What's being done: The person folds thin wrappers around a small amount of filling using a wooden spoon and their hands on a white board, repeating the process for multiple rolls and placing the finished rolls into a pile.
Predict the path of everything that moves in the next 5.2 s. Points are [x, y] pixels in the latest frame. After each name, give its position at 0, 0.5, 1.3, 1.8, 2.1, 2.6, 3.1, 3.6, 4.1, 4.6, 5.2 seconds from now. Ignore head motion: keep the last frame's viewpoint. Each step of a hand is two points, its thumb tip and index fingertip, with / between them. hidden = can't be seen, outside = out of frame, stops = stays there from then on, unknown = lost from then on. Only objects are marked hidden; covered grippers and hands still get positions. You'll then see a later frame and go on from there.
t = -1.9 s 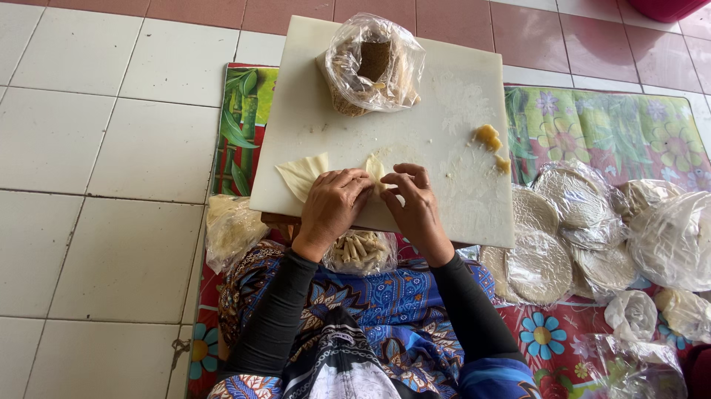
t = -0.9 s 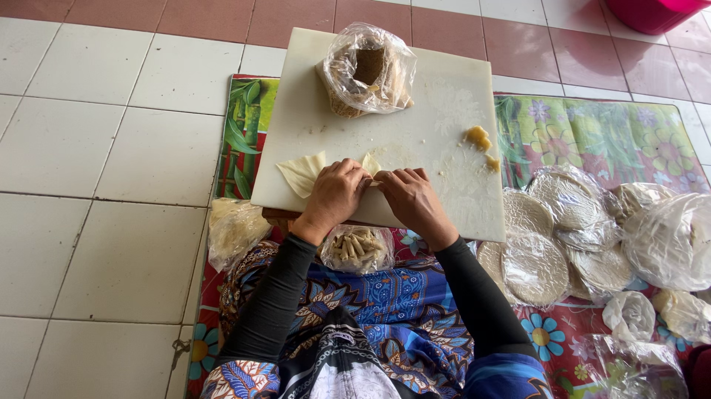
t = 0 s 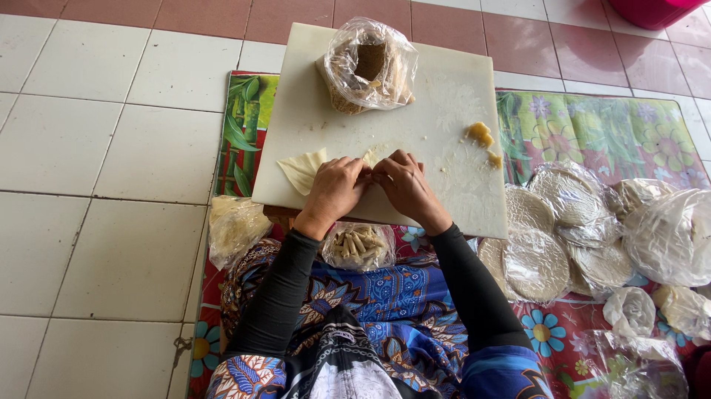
thin pale pastry wrapper: [369, 164] [369, 163] [367, 160] [366, 157] [367, 155] [363, 151] [357, 147] [360, 149] [362, 147] [373, 153] hidden
left hand: [368, 181]/[364, 171] [364, 173]/[358, 165] [359, 172]/[362, 162] [361, 166]/[359, 158] [365, 166]/[359, 161] [360, 154]/[356, 153] [347, 143]/[347, 141] [351, 144]/[348, 142] [361, 157]/[357, 138] [374, 158]/[370, 148] [303, 154]/[290, 145]
right hand: [376, 175]/[375, 174] [374, 177]/[376, 173] [373, 167]/[374, 165] [372, 163]/[373, 162] [376, 162]/[375, 161] [383, 169]/[369, 148] [378, 154]/[367, 129] [377, 157]/[366, 140] [372, 145]/[369, 142] [378, 162]/[380, 154] [367, 239]/[364, 230]

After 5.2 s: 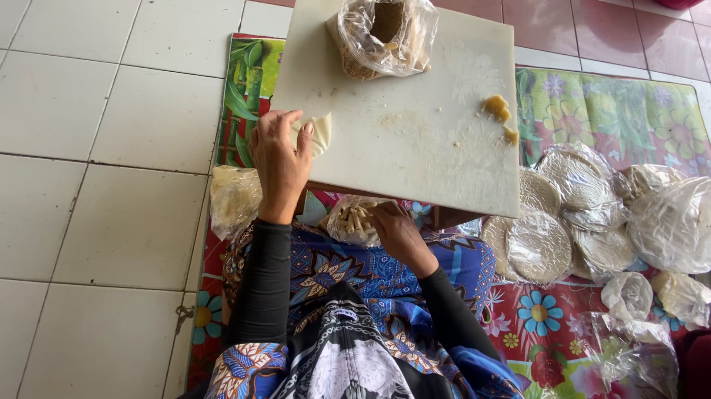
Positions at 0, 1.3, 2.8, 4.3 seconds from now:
thin pale pastry wrapper: [314, 134] [362, 149] [384, 166] [381, 166]
left hand: [309, 127]/[295, 116] [365, 144]/[368, 125] [370, 152]/[364, 142] [370, 153]/[363, 151]
right hand: [372, 218]/[369, 208] [434, 244]/[431, 229] [447, 141]/[425, 142] [420, 175]/[381, 153]

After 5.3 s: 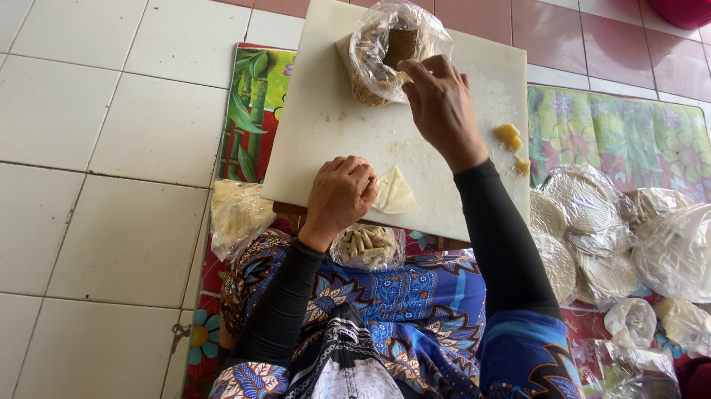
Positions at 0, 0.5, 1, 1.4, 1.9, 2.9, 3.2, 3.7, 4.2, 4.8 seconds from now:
small wooden spoon: [404, 76] [414, 65] [425, 55] [422, 61] [439, 145] [416, 193] [425, 188] [441, 71] [426, 64] [426, 64]
left hand: [372, 180]/[369, 178] [374, 181]/[370, 178] [374, 181]/[369, 177] [374, 181]/[370, 178] [369, 186]/[366, 184] [363, 186]/[366, 185] [363, 186]/[366, 184] [365, 186]/[368, 184] [372, 188]/[368, 183] [383, 192]/[377, 189]
right hand: [404, 86]/[403, 66] [444, 61]/[431, 58] [457, 55]/[446, 52] [458, 65]/[447, 60] [481, 154]/[470, 146] [453, 201]/[447, 198] [462, 195]/[458, 191] [479, 76]/[478, 71] [423, 95]/[429, 71] [421, 214]/[424, 203]

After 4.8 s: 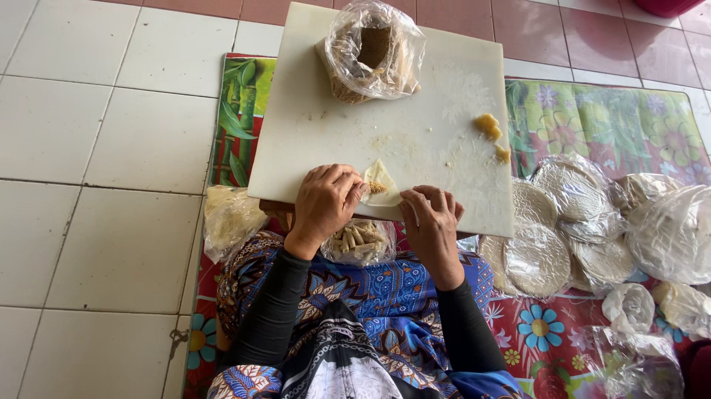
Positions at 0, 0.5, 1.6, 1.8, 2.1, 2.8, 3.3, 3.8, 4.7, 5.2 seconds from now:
left hand: [364, 186]/[358, 183] [366, 189]/[362, 184] [367, 198]/[367, 184] [365, 195]/[368, 184] [366, 197]/[368, 189] [373, 205]/[368, 188] [375, 200]/[369, 187] [365, 193]/[370, 184] [371, 193]/[370, 185] [372, 187]/[372, 180]
right hand: [402, 205]/[404, 194] [397, 197]/[393, 189] [381, 199]/[377, 188] [381, 200]/[377, 189] [383, 201]/[378, 190] [385, 205]/[375, 194] [380, 201]/[376, 188] [382, 192]/[381, 188] stops

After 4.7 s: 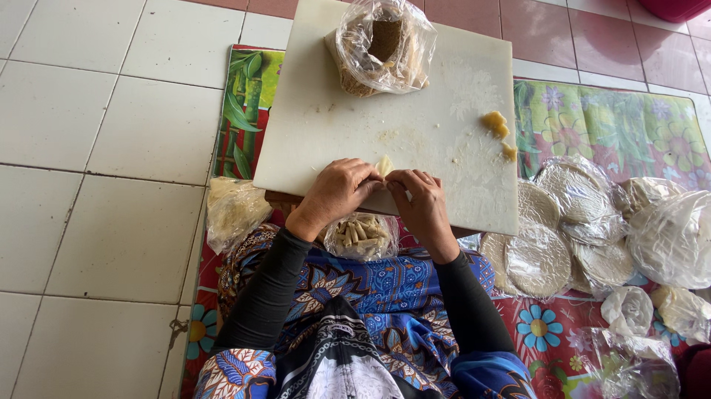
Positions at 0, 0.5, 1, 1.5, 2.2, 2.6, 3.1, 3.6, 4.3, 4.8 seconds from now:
left hand: [377, 187]/[376, 179] [378, 181]/[379, 174] [376, 180]/[377, 172] [370, 180]/[374, 173] [374, 176]/[376, 170] [373, 177]/[376, 172] [375, 174]/[371, 168] [375, 174]/[373, 168] [378, 172]/[373, 166] [377, 158]/[373, 155]
right hand: [390, 183]/[389, 178] [389, 183]/[389, 178] [383, 192]/[385, 184] [386, 192]/[390, 176] [383, 184]/[384, 179] [385, 182]/[382, 175] [384, 178]/[382, 174] [382, 176]/[382, 171] [383, 171]/[382, 167] [396, 172]/[385, 160]

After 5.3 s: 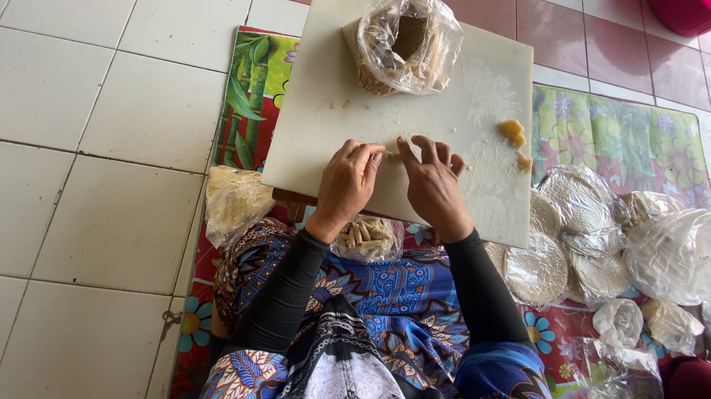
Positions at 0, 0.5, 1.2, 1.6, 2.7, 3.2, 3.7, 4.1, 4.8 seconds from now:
thin pale pastry wrapper: [390, 153] [389, 154] [396, 177] [401, 191] [359, 249] [363, 252] hidden hidden hidden
left hand: [379, 154]/[379, 150] [378, 154]/[380, 148] [395, 180]/[396, 168] [401, 198]/[398, 187] [363, 247]/[366, 239] [366, 257]/[365, 245] [368, 253]/[362, 238] [300, 226]/[298, 224] [243, 197]/[220, 200]
right hand: [418, 173]/[401, 142] [402, 158]/[400, 151] [397, 185]/[402, 175] [405, 199]/[407, 190] [487, 192]/[491, 179] [486, 194]/[491, 186] [483, 195]/[488, 187] [483, 197]/[489, 188] [481, 192]/[485, 183]

